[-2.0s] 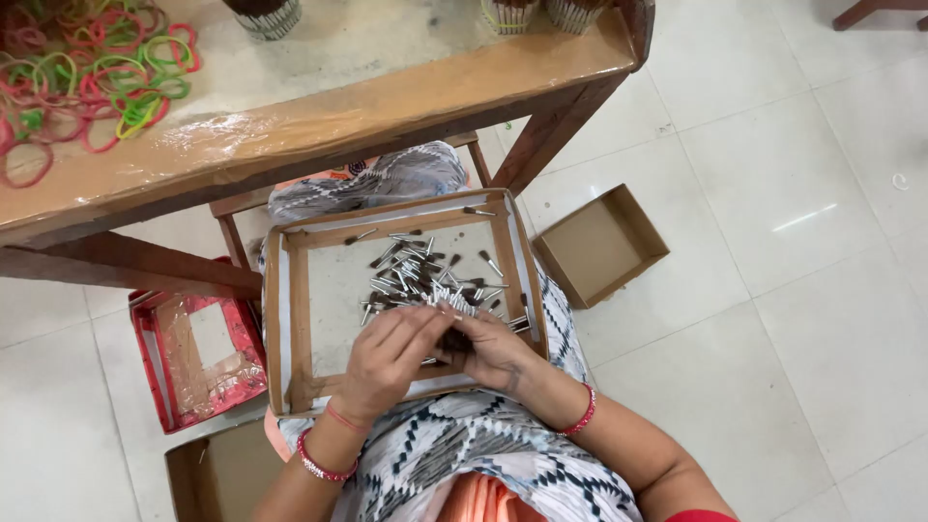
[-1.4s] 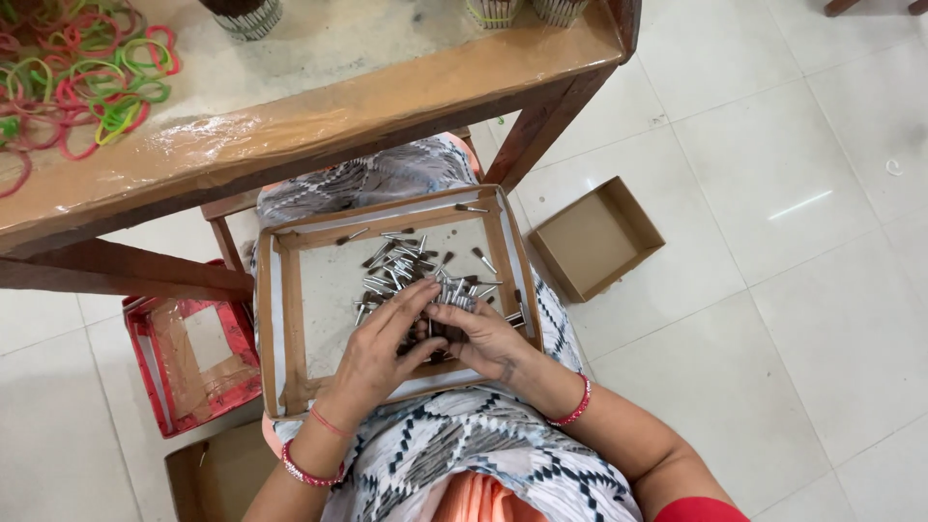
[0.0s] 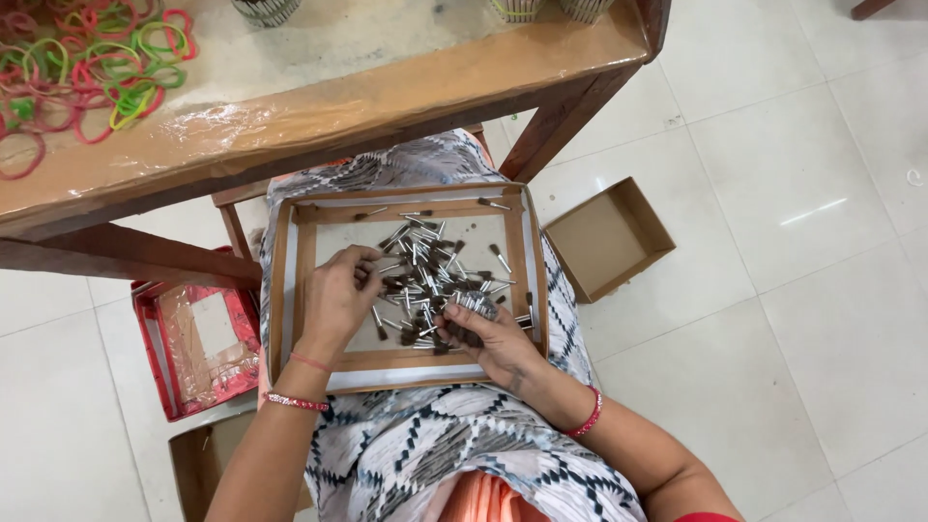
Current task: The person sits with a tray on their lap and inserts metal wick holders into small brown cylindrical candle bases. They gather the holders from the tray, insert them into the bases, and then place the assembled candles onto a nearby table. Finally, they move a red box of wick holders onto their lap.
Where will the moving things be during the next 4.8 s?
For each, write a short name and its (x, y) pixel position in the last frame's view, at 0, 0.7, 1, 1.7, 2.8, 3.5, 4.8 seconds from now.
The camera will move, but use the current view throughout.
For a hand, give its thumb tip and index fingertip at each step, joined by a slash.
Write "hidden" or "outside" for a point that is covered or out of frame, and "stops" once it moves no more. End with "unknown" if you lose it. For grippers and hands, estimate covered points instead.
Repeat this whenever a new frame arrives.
bundle of metal ferrules with brown bristles: (468, 318) (474, 324) (465, 310) (470, 312) (472, 309) (472, 309) (492, 292)
left hand: (377, 272)/(374, 256) (415, 279)/(416, 265) (443, 321)/(440, 284) (446, 337)/(443, 315) (384, 252)/(383, 237) (398, 238)/(419, 215) (413, 243)/(412, 225)
right hand: (455, 310)/(455, 303) (460, 326)/(455, 322) (452, 303)/(445, 295) (459, 307)/(449, 302) (460, 301)/(456, 298) (459, 306)/(456, 300) (479, 289)/(475, 285)

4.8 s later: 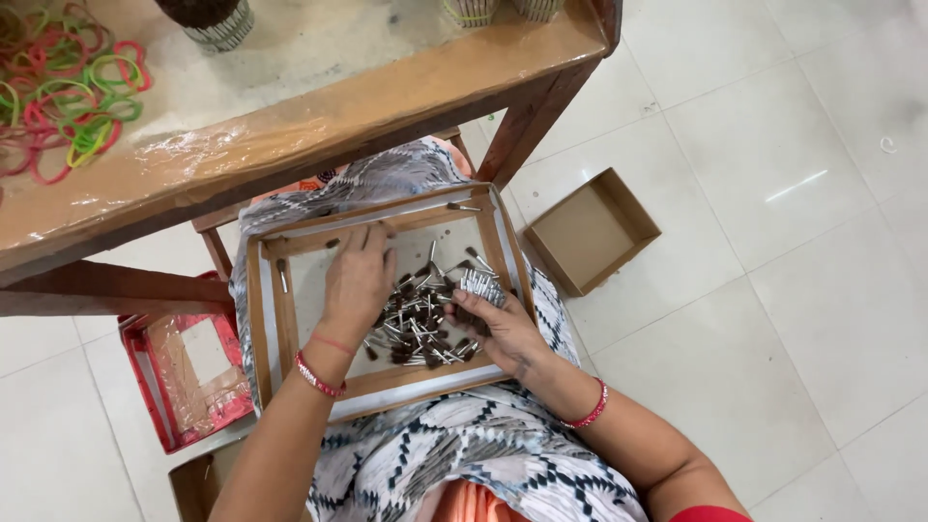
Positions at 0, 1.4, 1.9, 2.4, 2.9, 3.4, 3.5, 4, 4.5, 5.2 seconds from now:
bundle of metal ferrules with brown bristles: (477, 297) (460, 293) (459, 332) (451, 332) (444, 331) (437, 331) (452, 324) (456, 335) (448, 321) (439, 325)
left hand: (394, 255)/(391, 238) (421, 298)/(422, 274) (458, 368)/(475, 303) (396, 326)/(418, 309) unknown
right hand: (464, 296)/(460, 292) (447, 295)/(441, 286) (434, 333)/(425, 317) unknown

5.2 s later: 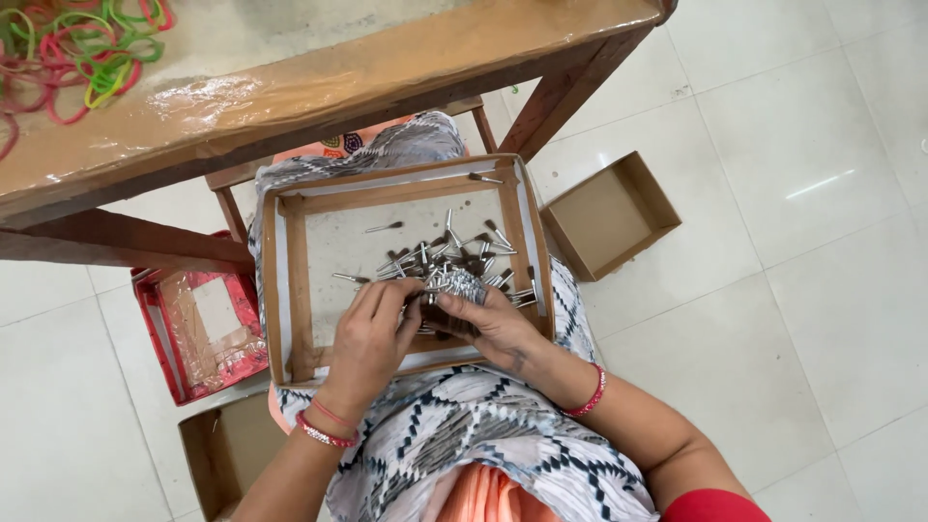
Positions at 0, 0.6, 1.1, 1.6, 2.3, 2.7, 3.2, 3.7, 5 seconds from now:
bundle of metal ferrules with brown bristles: (454, 296) (466, 287) (458, 303) (493, 282) (517, 272) (502, 287) (473, 293) (464, 292) (473, 278)
left hand: (415, 307)/(415, 286) (423, 316)/(424, 299) (460, 344)/(446, 270) (373, 227)/(369, 207) (420, 333)/(437, 310) (430, 324)/(442, 302) (447, 344)/(459, 325) (433, 290)/(434, 273) (436, 298)/(429, 281)
right hand: (447, 297)/(437, 289) (453, 283)/(448, 284) (444, 311)/(436, 295) (476, 280)/(471, 274) (500, 272)/(495, 265) (486, 288)/(477, 285) (459, 291)/(447, 292) (443, 311)/(435, 293) (462, 274)/(444, 272)

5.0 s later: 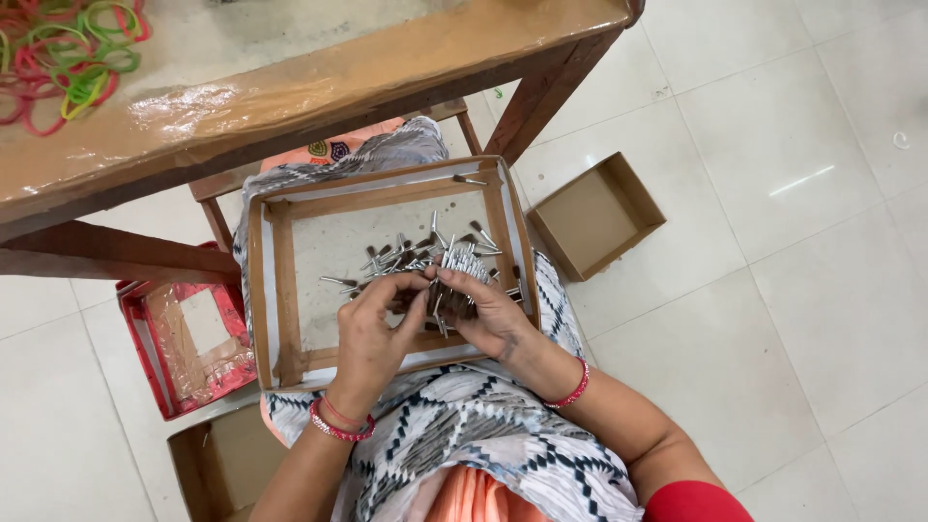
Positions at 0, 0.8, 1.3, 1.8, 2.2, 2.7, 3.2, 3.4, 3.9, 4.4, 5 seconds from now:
bundle of metal ferrules with brown bristles: (461, 277) (468, 268) (449, 284) (452, 293) (450, 289) (469, 272) (453, 290) (449, 294) (457, 332) (530, 265) (541, 251)
left hand: (423, 296)/(416, 280) (437, 311)/(437, 291) (415, 284)/(407, 269) (448, 338)/(446, 253) (442, 334)/(437, 254) (419, 308)/(415, 294) (443, 323)/(421, 278) (446, 336)/(443, 258) (464, 363)/(474, 309) (464, 253)/(450, 244) (481, 278)/(473, 259)
right hand: (449, 273)/(432, 271) (456, 262)/(444, 260) (430, 295)/(420, 287) (439, 294)/(428, 280) (438, 290)/(427, 280) (461, 261)/(450, 260) (439, 287)/(429, 275) (430, 306)/(421, 289) (436, 339)/(423, 313) (515, 256)/(511, 259) (524, 243)/(521, 239)

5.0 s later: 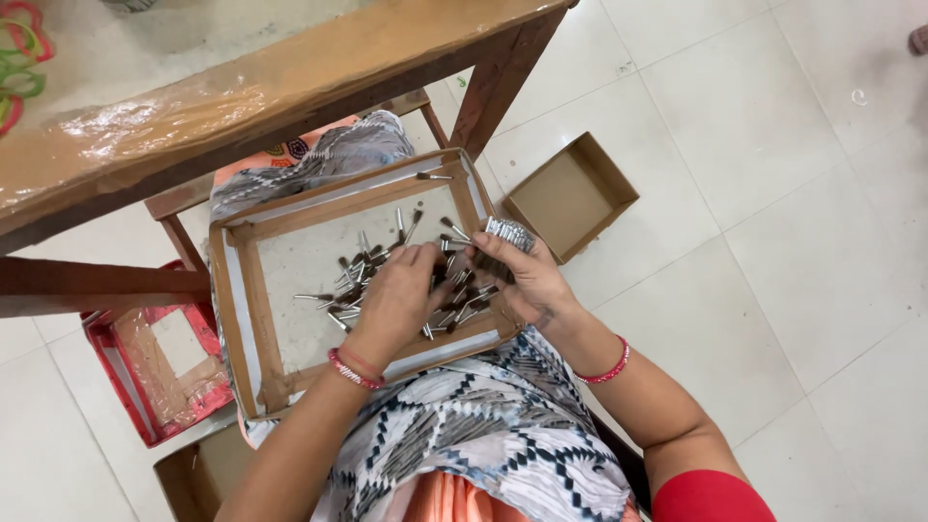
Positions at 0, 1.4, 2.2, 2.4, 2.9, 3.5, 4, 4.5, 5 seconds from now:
bundle of metal ferrules with brown bristles: (503, 246) (450, 282) (491, 270) (480, 263) (498, 254) (528, 240) (464, 271) (448, 286) (446, 286)
left hand: (444, 278)/(435, 259) (428, 335)/(406, 306) (438, 255)/(445, 232) (451, 277)/(451, 244) (431, 277)/(429, 259) (464, 303)/(467, 286) (437, 288)/(426, 273) (403, 287)/(402, 275) (417, 293)/(419, 268)
right hand: (485, 240)/(482, 235) (438, 281)/(429, 275) (472, 271)/(473, 260) (463, 259)/(460, 246) (480, 255)/(476, 247) (510, 238)/(508, 232) (443, 270)/(441, 261) (433, 281)/(420, 278) (420, 307)/(416, 284)

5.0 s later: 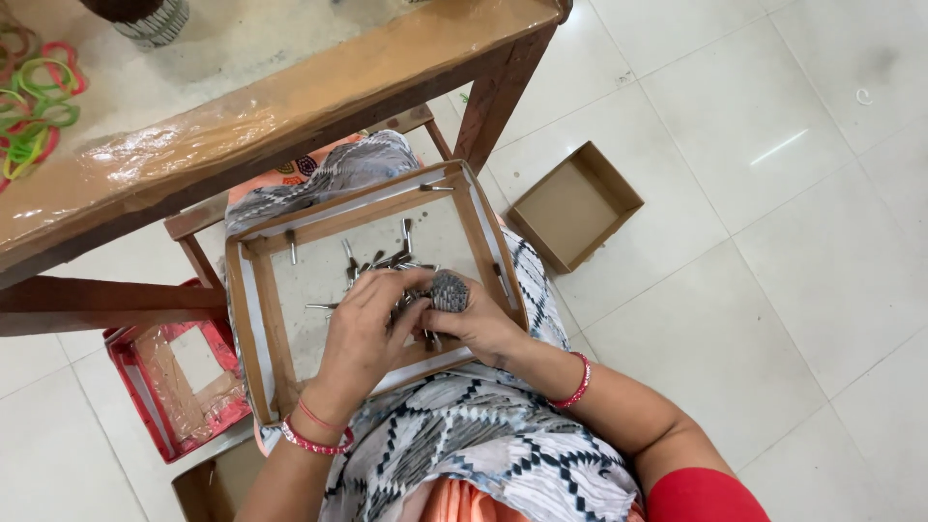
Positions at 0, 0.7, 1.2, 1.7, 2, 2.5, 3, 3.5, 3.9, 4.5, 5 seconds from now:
bundle of metal ferrules with brown bristles: (448, 294) (435, 300) (445, 276) (453, 276) (447, 285) (438, 295) (442, 321) (450, 288) (438, 300) (442, 327) (435, 356)
left hand: (419, 302)/(419, 277) (407, 284)/(406, 265) (439, 320)/(417, 307) (386, 313)/(385, 299) (390, 309)/(393, 296) (435, 337)/(425, 249) (461, 369)/(448, 282) (421, 323)/(411, 307) (427, 333)/(402, 289) (448, 363)/(455, 305) (440, 374)/(443, 316)
right hand: (424, 316)/(419, 294) (422, 309)/(413, 294) (434, 265)/(422, 268) (433, 278)/(431, 270) (427, 287)/(422, 278) (422, 304)/(414, 291) (423, 334)/(409, 305) (436, 284)/(423, 278) (425, 302)/(409, 293) (423, 343)/(409, 310) (421, 362)/(404, 338)

